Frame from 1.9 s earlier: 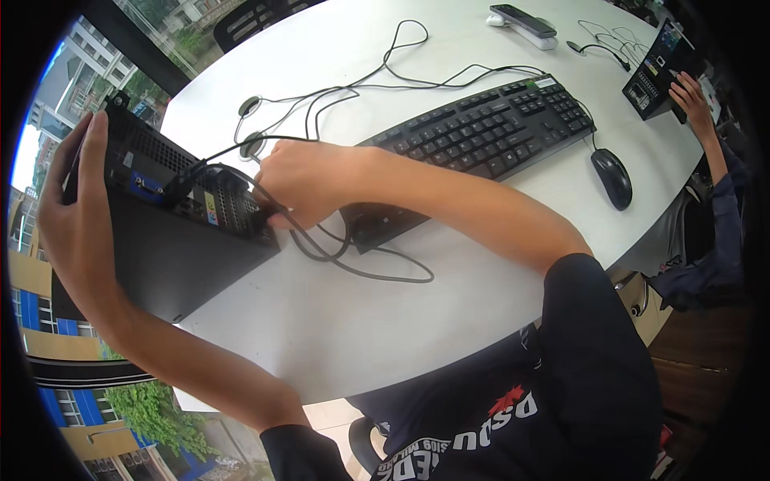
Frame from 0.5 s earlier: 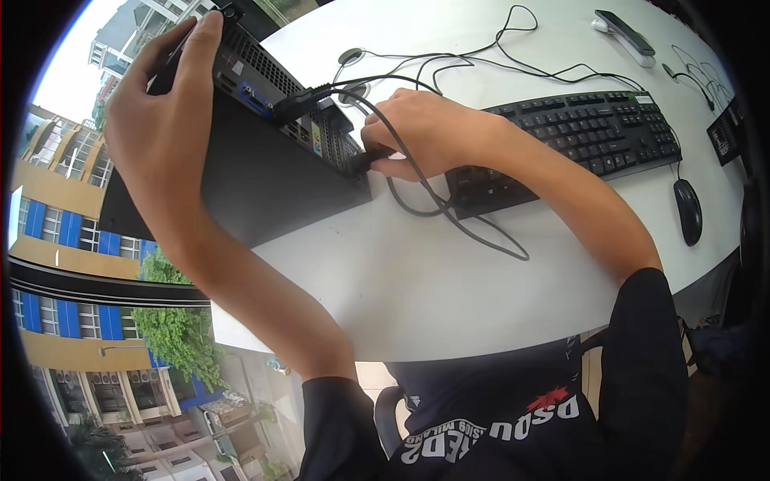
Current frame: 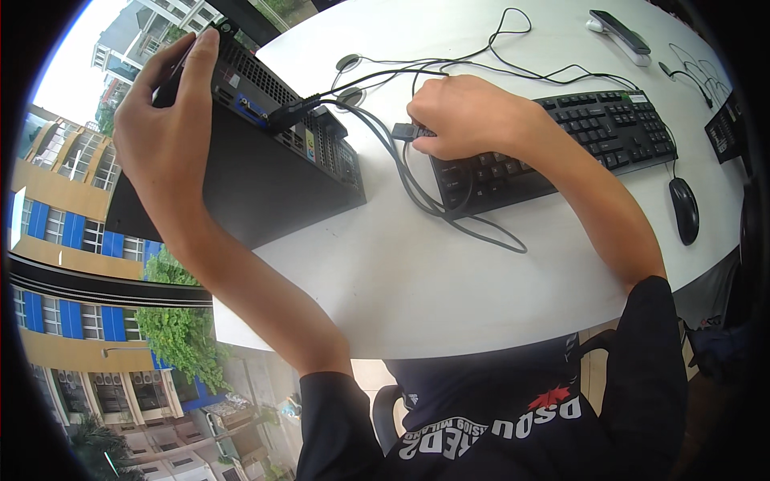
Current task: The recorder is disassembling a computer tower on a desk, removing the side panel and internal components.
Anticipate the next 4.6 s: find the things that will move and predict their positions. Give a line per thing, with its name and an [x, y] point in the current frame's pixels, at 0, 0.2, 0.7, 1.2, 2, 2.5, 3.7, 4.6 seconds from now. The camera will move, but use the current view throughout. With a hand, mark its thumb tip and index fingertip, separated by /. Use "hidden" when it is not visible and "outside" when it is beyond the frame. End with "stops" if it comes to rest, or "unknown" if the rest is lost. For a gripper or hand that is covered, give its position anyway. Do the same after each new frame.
thin black USB cable: [301, 102] [301, 102] [301, 102] outside [313, 80] [312, 69] outside [481, 95]
thin black USB cable: [286, 119] [286, 119] [286, 119] [286, 119] [285, 123] [287, 122] [431, 4] [448, 114]
left hand: [208, 39]/[188, 45] [206, 43]/[186, 49] [213, 42]/[193, 48] [215, 39]/[194, 47] [215, 39]/[195, 50] [214, 42]/[195, 49] [211, 45]/[190, 52] [224, 39]/[198, 48]
right hand: [425, 142]/[442, 127] [419, 141]/[442, 128] [368, 96]/[367, 86] [434, 1]/[443, 3] [349, 113]/[370, 99] [359, 95]/[375, 73] outside [458, 48]/[457, 23]

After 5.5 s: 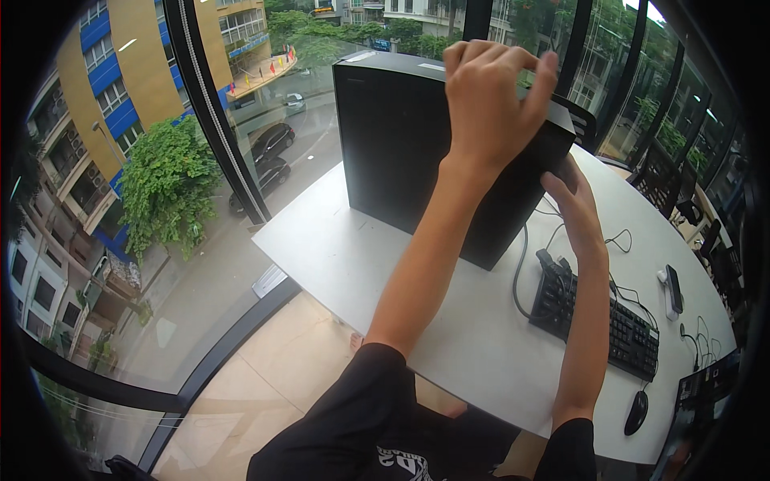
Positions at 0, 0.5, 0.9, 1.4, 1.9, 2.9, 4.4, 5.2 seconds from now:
black computer tower: [439, 156] [452, 159] [460, 162] [454, 170] [441, 176] [439, 168] [427, 165] [405, 180]
left hand: [555, 72]/[532, 76] [399, 57]/[346, 43] [392, 59]/[361, 49] [357, 49]/[338, 48] [357, 47]/[347, 44] [379, 47]/[368, 55] [386, 64]/[380, 60] [358, 69]/[377, 68]
right hand: [539, 176]/[545, 146] [538, 167]/[536, 148] [541, 165]/[540, 151] [513, 174]/[529, 160] [488, 195]/[520, 173] [505, 211]/[559, 145] [456, 225]/[541, 161] [487, 202]/[518, 147]

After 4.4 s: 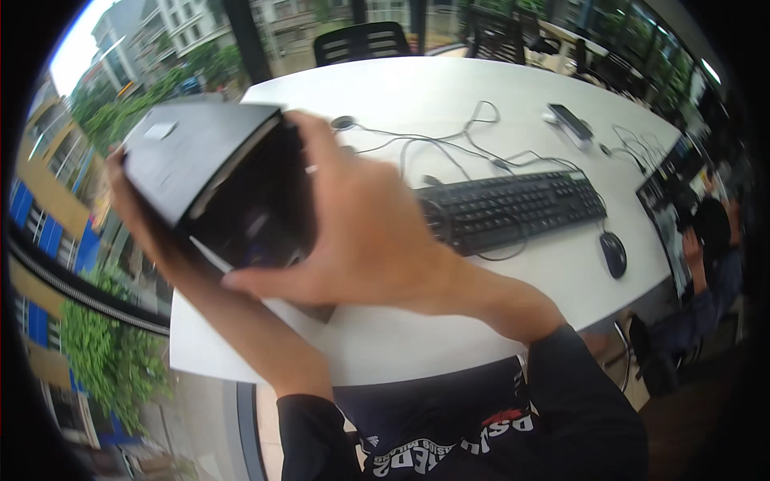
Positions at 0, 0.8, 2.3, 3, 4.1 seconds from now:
black computer tower: [235, 198] [247, 229] [193, 249] [224, 257] [254, 223]
metal computer side panel: hidden hidden [214, 207] [238, 188] [266, 218]
left hand: [125, 157]/[128, 149] [93, 204]/[118, 171] [182, 327]/[180, 301] [90, 253]/[116, 217] [77, 298]/[91, 242]
right hand: [248, 276]/[296, 130] [244, 245]/[260, 139] [210, 290]/[244, 250] [135, 282]/[145, 217] [108, 321]/[124, 268]

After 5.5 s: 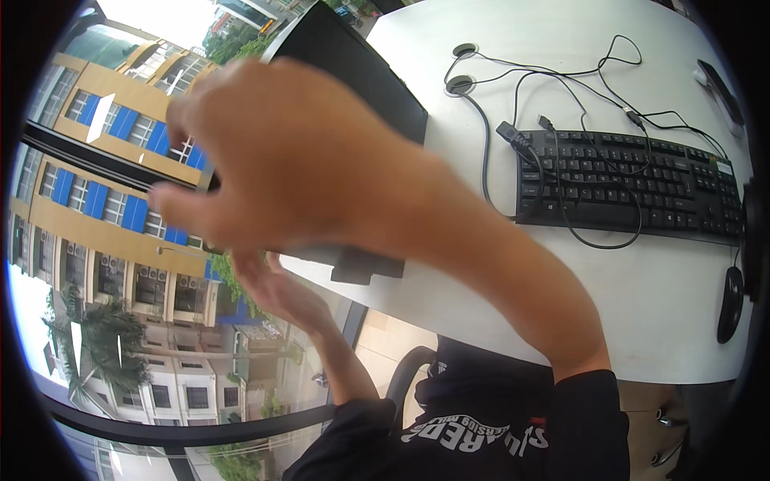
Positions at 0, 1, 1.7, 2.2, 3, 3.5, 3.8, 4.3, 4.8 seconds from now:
black computer tower: [343, 138] [296, 145] [297, 154] stops
metal computer side panel: [361, 102] [304, 160] [295, 168] [296, 169] [299, 173] [311, 174] [342, 182] [402, 215] [401, 227]
left hand: [269, 264]/[239, 240] [341, 233]/[281, 213] [327, 236]/[285, 208] [162, 138]/[188, 116] [246, 85]/[259, 102] [247, 81]/[262, 103] [245, 84]/[261, 100] [245, 75]/[254, 82] [247, 72]/[253, 90]
right hand: [186, 202]/[227, 160] [288, 110]/[311, 94] [265, 158]/[274, 123] [262, 175]/[270, 125] [268, 180]/[280, 137] [281, 189]/[297, 145] [329, 218]/[347, 164] [397, 251]/[404, 188] [446, 250]/[426, 192]

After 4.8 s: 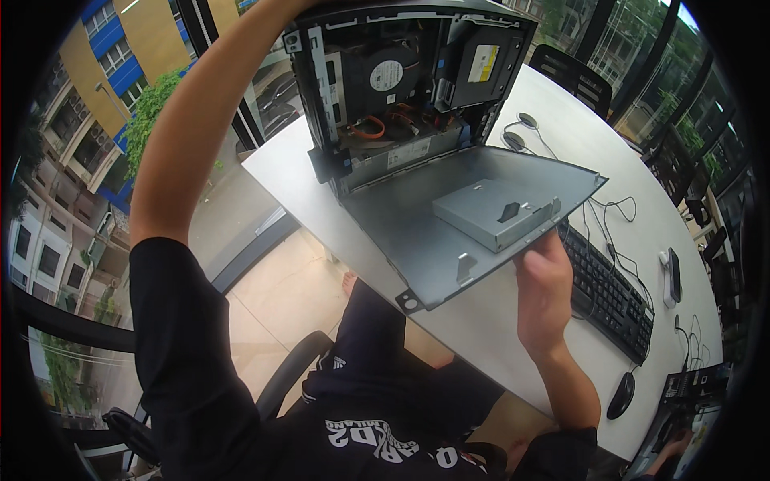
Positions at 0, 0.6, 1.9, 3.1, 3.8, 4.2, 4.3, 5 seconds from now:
metal computer side panel: [469, 216] [464, 232] [482, 253] [599, 297] [585, 290] stops
left hand: outside outside outside outside outside outside/[390, 7] stops
right hand: [529, 258]/[513, 206] [538, 259]/[508, 246] [554, 300]/[543, 281] [600, 349]/[602, 337] [575, 362]/[562, 340] [486, 350]/[475, 332] [468, 302]/[457, 286] [510, 45]/[535, 47]

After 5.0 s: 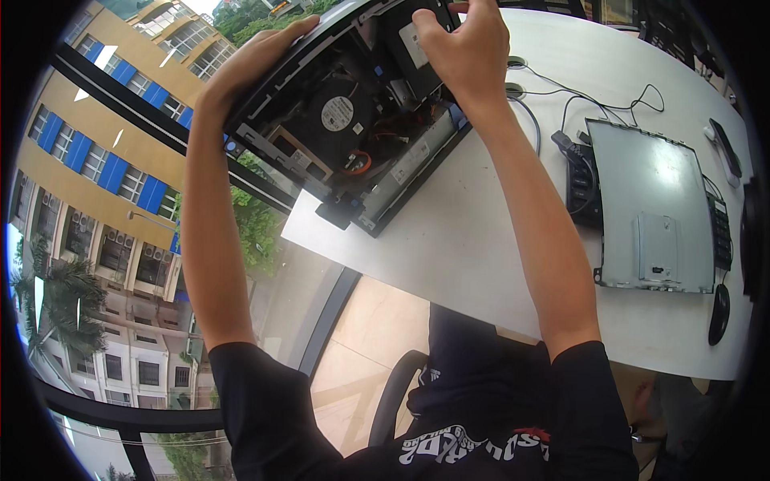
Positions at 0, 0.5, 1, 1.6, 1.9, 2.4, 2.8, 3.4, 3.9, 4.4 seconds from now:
orange SATA cable: [357, 162] [357, 162] [351, 165] [339, 176] hidden hidden hidden hidden hidden [474, 9]
left hand: [310, 24]/[304, 46] [296, 20]/[300, 45] [286, 34]/[289, 59] [266, 43]/[273, 63] [258, 48]/[264, 65] [244, 48]/[252, 60] [243, 46]/[251, 55] [241, 51]/[249, 55] [277, 30]/[281, 36] [266, 31]/[280, 39]
right hand: [419, 10]/outside [399, 45]/[457, 3] [365, 154]/[375, 163] [348, 174]/[360, 186] [344, 173]/[349, 177] [347, 156]/[346, 145] [330, 165]/[324, 163] [406, 131]/[410, 127] outside [502, 54]/[501, 56]

